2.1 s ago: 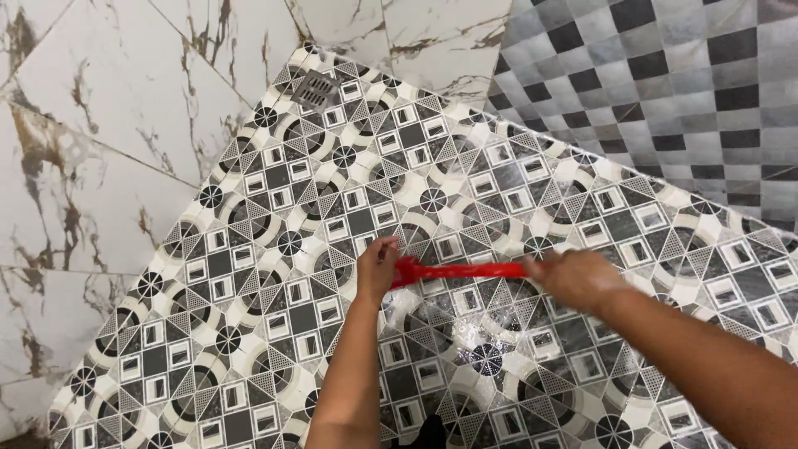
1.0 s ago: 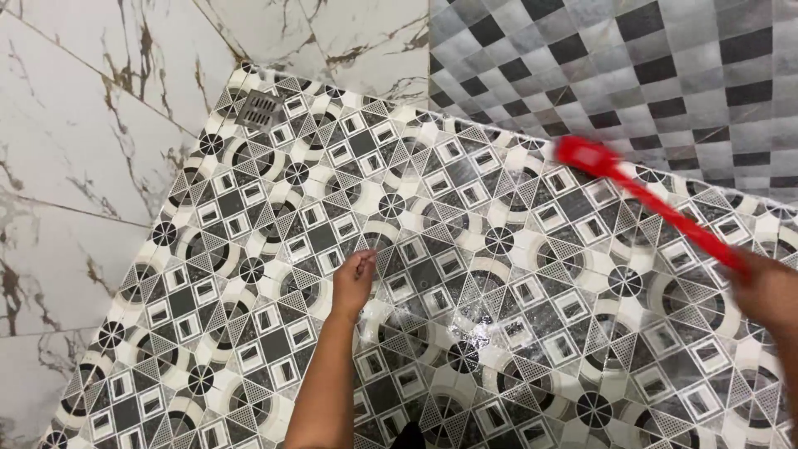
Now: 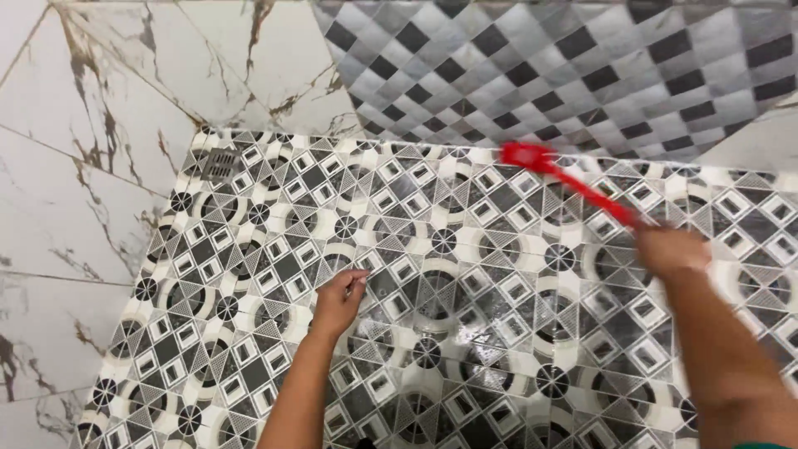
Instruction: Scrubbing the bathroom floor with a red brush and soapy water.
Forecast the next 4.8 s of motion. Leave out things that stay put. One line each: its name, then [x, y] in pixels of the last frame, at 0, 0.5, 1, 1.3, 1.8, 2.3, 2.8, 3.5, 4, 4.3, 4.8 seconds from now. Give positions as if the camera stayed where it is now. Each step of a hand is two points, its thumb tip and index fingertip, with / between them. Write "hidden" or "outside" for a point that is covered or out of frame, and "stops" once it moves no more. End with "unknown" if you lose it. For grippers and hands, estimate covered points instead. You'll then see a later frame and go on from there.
red long-handled scrub brush: [570, 181] [700, 200] [567, 178] [667, 261] [622, 224] [641, 229] [674, 230] [781, 262] [776, 272] [776, 274] [791, 313]
left hand: [363, 282]/[366, 273] [377, 323]/[377, 318] [472, 313]/[473, 307] [444, 317]/[450, 311] [478, 330]/[483, 327] [479, 326]/[484, 323] [477, 324]/[484, 321] [487, 316]/[494, 314] [486, 311]/[492, 308] [491, 308]/[496, 306] [547, 341]/[550, 337]
right hand: [635, 218]/[660, 236] [777, 265]/[775, 252] [638, 222]/[645, 231] [686, 341]/[685, 333] [578, 272]/[588, 269] [615, 288]/[628, 281] [724, 298]/[706, 271] [782, 328]/[787, 319] [751, 322]/[754, 326] [735, 334]/[730, 339] [761, 373]/[776, 379]

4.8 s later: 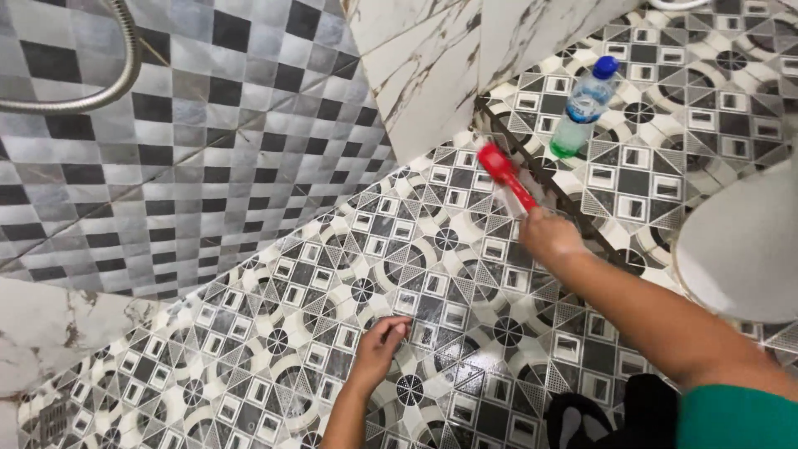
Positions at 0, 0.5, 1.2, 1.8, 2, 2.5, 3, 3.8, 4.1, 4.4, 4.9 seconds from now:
red long-handled scrub brush: [511, 181] [528, 192] [592, 266] [554, 211] [544, 240] [544, 256] [511, 278] [493, 293] [500, 263] [487, 204] [493, 188]
left hand: [402, 329]/[407, 322] [414, 329]/[407, 299] [406, 322]/[402, 293] [407, 322]/[396, 289] [395, 324]/[379, 290] [392, 322]/[388, 299] [370, 305]/[372, 289] [356, 308]/[358, 295] [355, 311]/[359, 298] [353, 319]/[356, 306] [353, 321]/[356, 308]
right hand: [530, 230]/[542, 225] [573, 254]/[575, 237] [632, 312]/[632, 310] [586, 267]/[596, 257] [581, 286]/[573, 267] [537, 314]/[537, 306] [480, 340]/[479, 332] [459, 349]/[454, 341] [453, 339]/[452, 334] [466, 274]/[467, 275] [481, 252]/[483, 251]

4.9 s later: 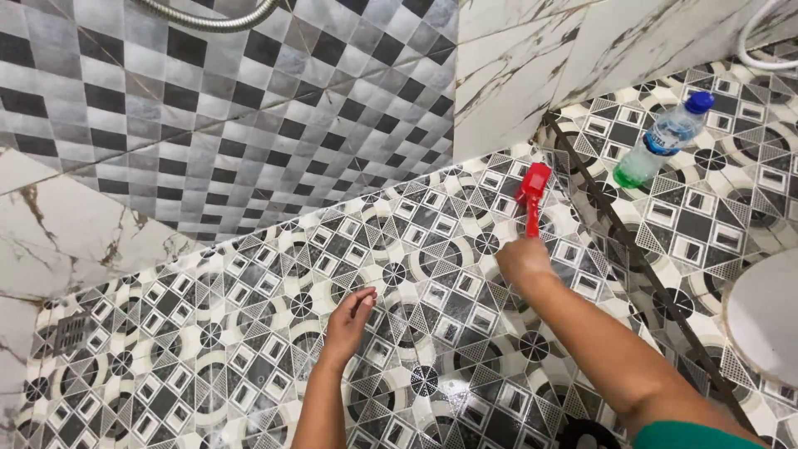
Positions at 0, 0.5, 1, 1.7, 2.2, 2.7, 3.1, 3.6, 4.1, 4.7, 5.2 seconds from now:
red long-handled scrub brush: [532, 205] [534, 197] [506, 196] [486, 229] [455, 192] [451, 178] [414, 202] [403, 192] [394, 194] [402, 255] [383, 259]
left hand: [370, 302]/[374, 291] [368, 299]/[371, 289] [361, 301]/[365, 292] [362, 288]/[362, 278] [307, 330]/[307, 319] [294, 308]/[293, 303] [296, 307]/[296, 302] [294, 308]/[294, 303] [293, 306]/[292, 299] [280, 305]/[278, 296] [249, 341]/[248, 333]
right hand: [507, 265]/[509, 264] [512, 262]/[513, 262] [515, 259]/[514, 247] [484, 278]/[483, 277] [459, 247]/[460, 246] [462, 230]/[462, 227] [436, 253]/[435, 251] [429, 244]/[430, 240] [432, 249]/[428, 244] [435, 316]/[438, 310] [407, 295]/[409, 288]

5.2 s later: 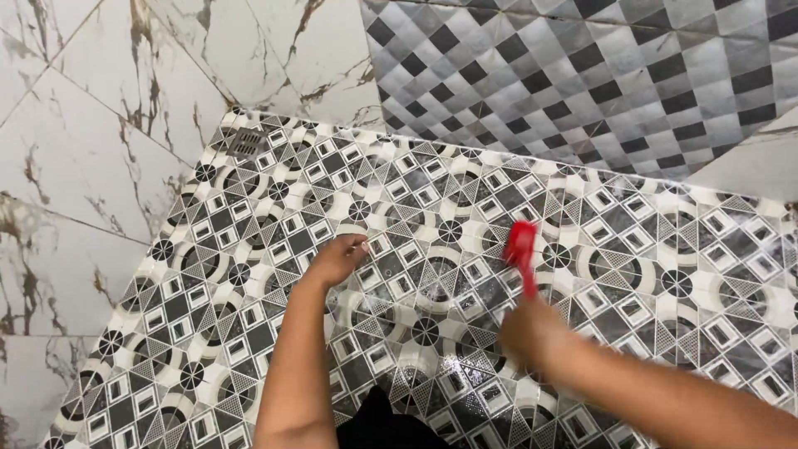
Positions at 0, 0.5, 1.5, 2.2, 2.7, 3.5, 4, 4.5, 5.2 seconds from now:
red long-handled scrub brush: [525, 263] [490, 273] [463, 219] [442, 225] [432, 256] [406, 241] [422, 261] [431, 290] [393, 291]
left hand: [368, 250]/[367, 242] [363, 245]/[362, 233] [355, 242]/[354, 232] [349, 244]/[348, 235] [349, 244]/[349, 235] [380, 261]/[363, 231] [444, 294]/[446, 268] [474, 318]/[465, 311] [435, 317]/[431, 307]
right hand: [527, 310]/[531, 305] [487, 316]/[494, 317] [456, 275]/[467, 285] [452, 292]/[457, 291] [432, 322]/[453, 299] [438, 304]/[441, 300] [479, 310]/[459, 293] [504, 323]/[491, 308] [458, 321]/[455, 291]

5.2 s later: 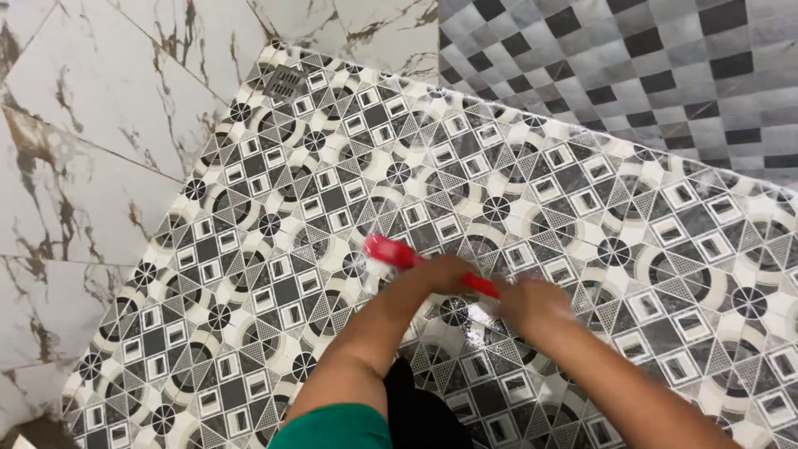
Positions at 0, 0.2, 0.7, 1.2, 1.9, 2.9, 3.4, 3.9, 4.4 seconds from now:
red long-handled scrub brush: [430, 267] [440, 253] [548, 202] [525, 241] [611, 301] outside outside [785, 403] [698, 316]
left hand: [471, 298]/[469, 287] [469, 295]/[482, 266] [381, 264]/[393, 253] [393, 241]/[401, 227] [421, 278]/[424, 267] [495, 280]/[501, 270] [513, 284]/[522, 275] [472, 264]/[486, 243] [453, 252]/[463, 231]
right hand: [495, 310]/[496, 277] [516, 287]/[528, 284] [593, 262]/[607, 271] [594, 291]/[606, 290] [703, 388]/[713, 382] outside outside outside [703, 404]/[711, 410]

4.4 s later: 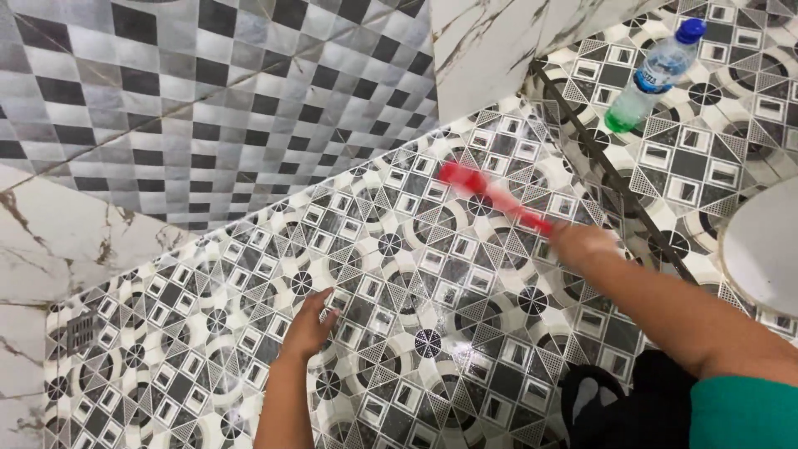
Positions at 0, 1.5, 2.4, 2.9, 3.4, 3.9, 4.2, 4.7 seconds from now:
red long-handled scrub brush: [499, 200] [509, 184] [551, 160] [564, 197] [524, 229] [493, 190] [436, 201] [520, 128]
left hand: [337, 312]/[330, 289] [353, 300]/[351, 285] [358, 302]/[357, 287] [364, 301]/[360, 288] [364, 299]/[363, 287] [367, 305]/[365, 292] [365, 316]/[363, 305] [377, 321]/[376, 309]
right hand: [549, 246]/[558, 244] [581, 217]/[588, 202] [593, 199]/[601, 198] [633, 233]/[649, 232] [597, 252]/[600, 237] [555, 214]/[561, 200] [496, 218]/[502, 217] [568, 155]/[567, 143]

